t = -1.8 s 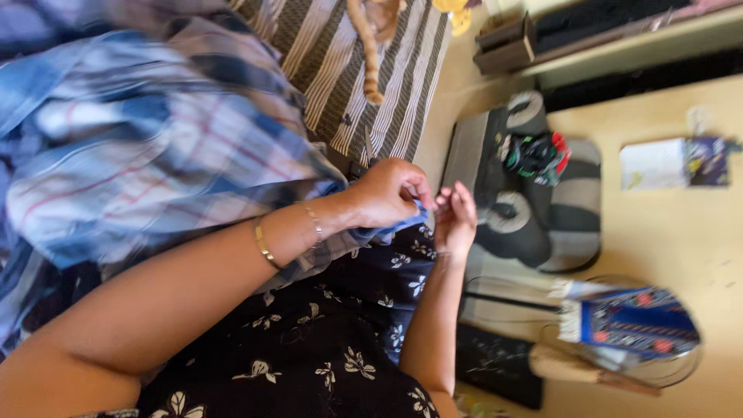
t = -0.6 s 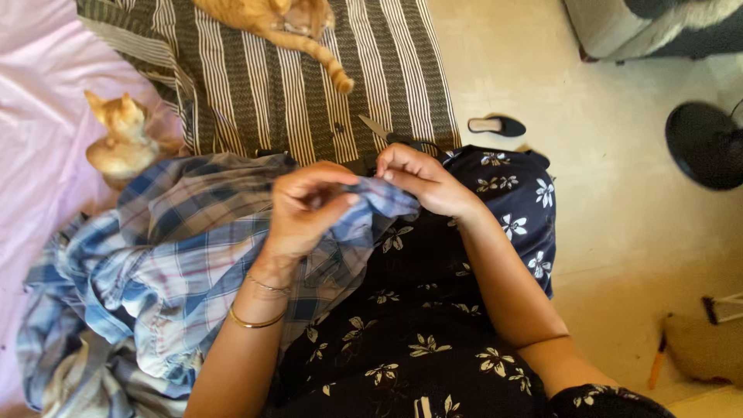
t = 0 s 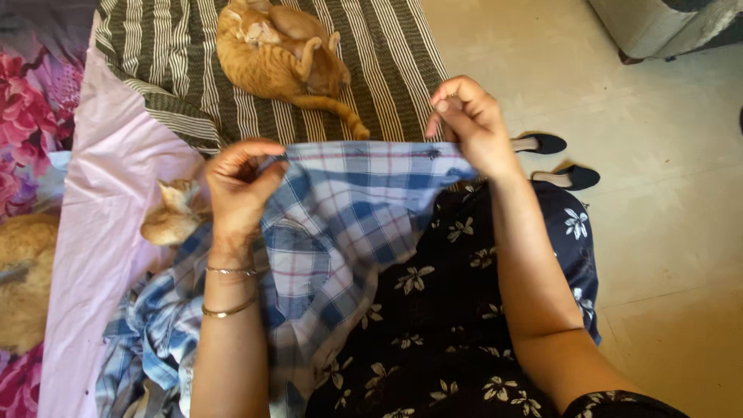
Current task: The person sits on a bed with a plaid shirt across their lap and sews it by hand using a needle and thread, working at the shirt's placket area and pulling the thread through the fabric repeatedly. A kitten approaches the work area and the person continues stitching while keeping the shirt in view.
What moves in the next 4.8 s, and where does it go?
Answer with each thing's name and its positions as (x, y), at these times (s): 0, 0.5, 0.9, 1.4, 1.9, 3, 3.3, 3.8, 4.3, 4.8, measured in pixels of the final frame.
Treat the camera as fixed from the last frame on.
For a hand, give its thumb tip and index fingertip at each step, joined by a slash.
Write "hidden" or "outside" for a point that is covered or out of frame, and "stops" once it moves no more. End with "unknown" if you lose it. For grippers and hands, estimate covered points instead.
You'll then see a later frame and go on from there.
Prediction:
blue plaid shirt: (308, 244) (311, 271) (305, 275) (307, 273) (306, 274) (287, 294) (291, 296) stops
left hand: (283, 168)/(278, 151) (357, 211)/(359, 195) (359, 215)/(359, 197) (361, 212)/(361, 193) (351, 216)/(349, 196) (310, 231)/(304, 215) (315, 231)/(308, 215) (325, 228)/(321, 214) (327, 225)/(322, 212) (335, 217)/(332, 204)
right hand: (439, 105)/(434, 104) (423, 159)/(415, 157) (373, 190)/(365, 188) (377, 195)/(369, 192) (366, 198)/(356, 194) (324, 213)/(316, 211) (328, 215)/(320, 211) (332, 220)/(330, 205) (334, 207)/(324, 202) (351, 200)/(331, 182)

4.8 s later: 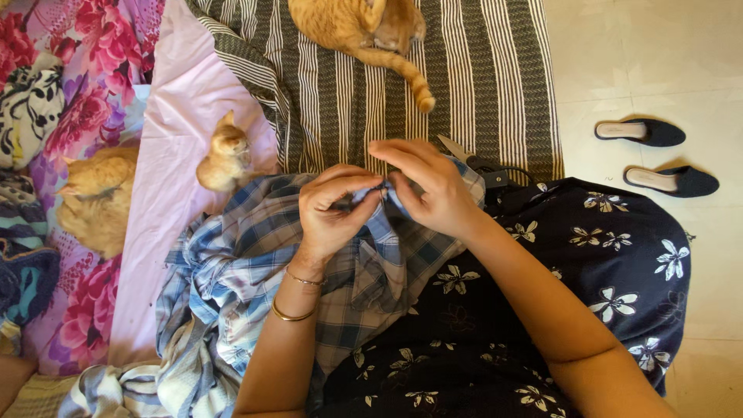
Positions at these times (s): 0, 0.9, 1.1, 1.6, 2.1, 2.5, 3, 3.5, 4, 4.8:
sewing needle with thread: hidden (629, 274) (618, 284) (702, 231) (539, 182) (418, 181) (396, 183) hidden hidden (379, 206)
left hand: (379, 192)/(378, 179) (375, 186)/(373, 172) (376, 185)/(375, 174) (372, 186)/(370, 173) (380, 186)/(378, 172) (380, 189)/(380, 175) (380, 191)/(378, 177) (380, 190)/(380, 176) (376, 188)/(376, 173) (387, 225)/(373, 164)
right hand: (399, 177)/(380, 155) (711, 313)/(660, 306) (704, 332)/(657, 327) (656, 215)/(666, 199) (540, 202)/(535, 179) (426, 189)/(411, 183) (412, 183)/(404, 177) (401, 196)/(399, 191) (398, 208)/(387, 192) (409, 186)/(386, 141)

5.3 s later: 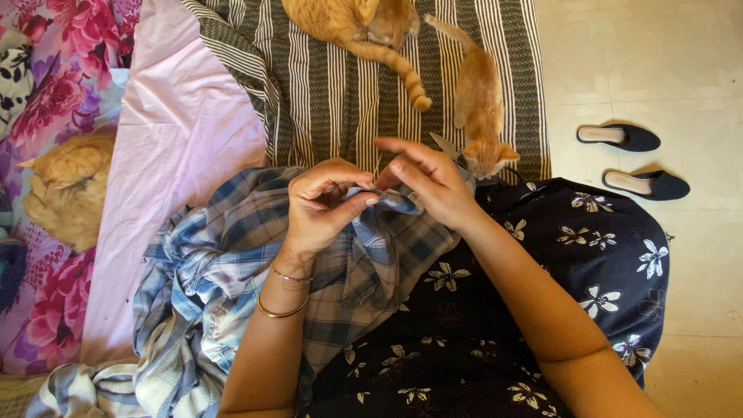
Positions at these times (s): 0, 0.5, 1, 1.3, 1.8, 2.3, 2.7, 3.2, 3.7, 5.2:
sewing needle with thread: (384, 181) (396, 165) (508, 93) (573, 75) (571, 75) (505, 119) (502, 120) hidden hidden hidden
left hand: (374, 200)/(368, 181) (382, 210)/(382, 191) (380, 221)/(379, 205) (377, 224)/(378, 208) (386, 231)/(389, 226) (390, 230)/(396, 220) (390, 230)/(397, 220) (379, 212)/(388, 190) (374, 202)/(378, 189) (388, 207)/(389, 189)
right hand: (394, 167)/(375, 140) (408, 159)/(397, 131) (520, 88)/(520, 74) (581, 73)/(582, 59) (568, 79)/(565, 68) (504, 118)/(504, 115) (495, 118)/(493, 110) (427, 173)/(416, 172) (402, 192)/(394, 188) (401, 193)/(393, 187)

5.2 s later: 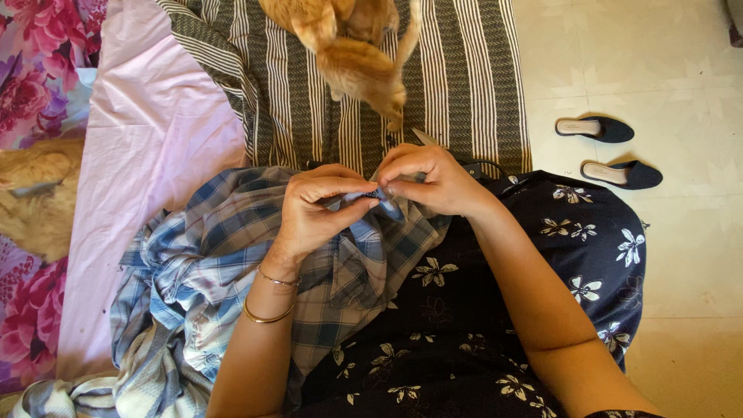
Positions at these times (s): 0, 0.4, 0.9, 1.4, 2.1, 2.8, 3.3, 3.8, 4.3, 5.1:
blue plaid shirt: (304, 265) (303, 266) (306, 265) (303, 264) (308, 266) (311, 265) (313, 267) (313, 268) (277, 260) (285, 259)
left hand: (374, 204)/(374, 186) (374, 205)/(374, 186) (368, 201)/(369, 183) (365, 204)/(365, 185) (371, 197)/(369, 185) (374, 186)/(372, 178) (370, 180)/(369, 170) (377, 183)/(375, 175) (389, 187)/(386, 182) (377, 190)/(377, 184)
right hand: (386, 190)/(378, 184) (387, 189)/(381, 186) (384, 190)/(383, 173) (391, 180)/(380, 176) (392, 188)/(378, 187) (388, 181)/(377, 173) (377, 180)/(377, 174) (387, 183)/(381, 179) (396, 185)/(394, 181) (403, 190)/(400, 190)

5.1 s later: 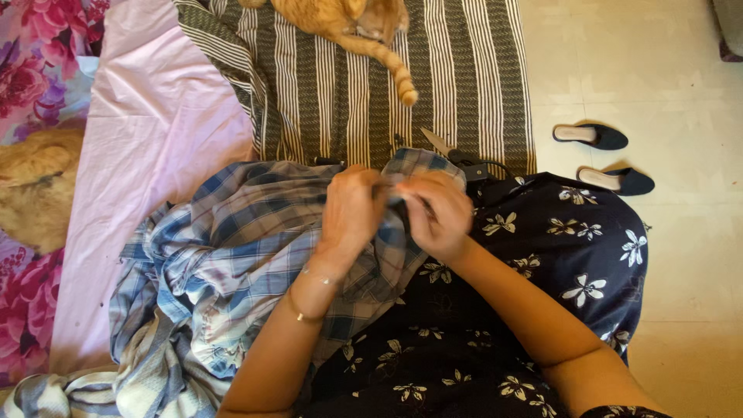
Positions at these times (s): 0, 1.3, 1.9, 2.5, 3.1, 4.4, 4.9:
left hand: (382, 189)/(382, 183) (378, 184)/(381, 168) (376, 182)/(378, 169) (377, 181)/(384, 172) (370, 174)/(372, 169) (375, 179)/(375, 176) (411, 199)/(390, 174)
right hand: (412, 189)/(408, 189) (415, 185)/(416, 175) (416, 181)/(417, 172) (406, 203)/(399, 180) (396, 197)/(392, 183) (400, 182)/(397, 171) (435, 183)/(394, 146)

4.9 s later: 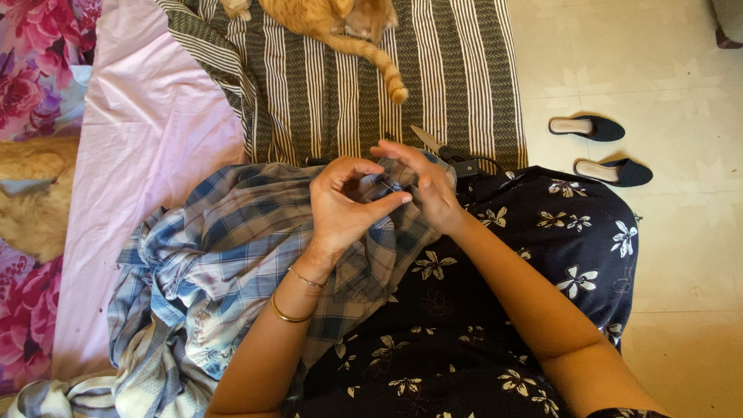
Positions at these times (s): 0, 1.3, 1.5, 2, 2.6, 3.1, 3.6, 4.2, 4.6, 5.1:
sewing needle with thread: (392, 186) hidden hidden (394, 162) hidden hidden hidden hidden hidden hidden
left hand: (404, 197)/(381, 172) (375, 181)/(378, 173) (380, 190)/(378, 174) (392, 200)/(394, 192) (409, 231)/(421, 222) (408, 219)/(420, 197) (402, 221)/(414, 205) (384, 189)/(386, 167) (373, 182)/(373, 161) (373, 182)/(374, 162)
right hand: (425, 179)/(385, 144) (400, 185)/(394, 179) (406, 180)/(398, 177) (399, 176)/(396, 176) (456, 126)/(454, 129) (459, 123)/(455, 121) (425, 143)/(421, 139) (396, 183)/(397, 175) (408, 172)/(406, 166) (402, 174)/(401, 176)

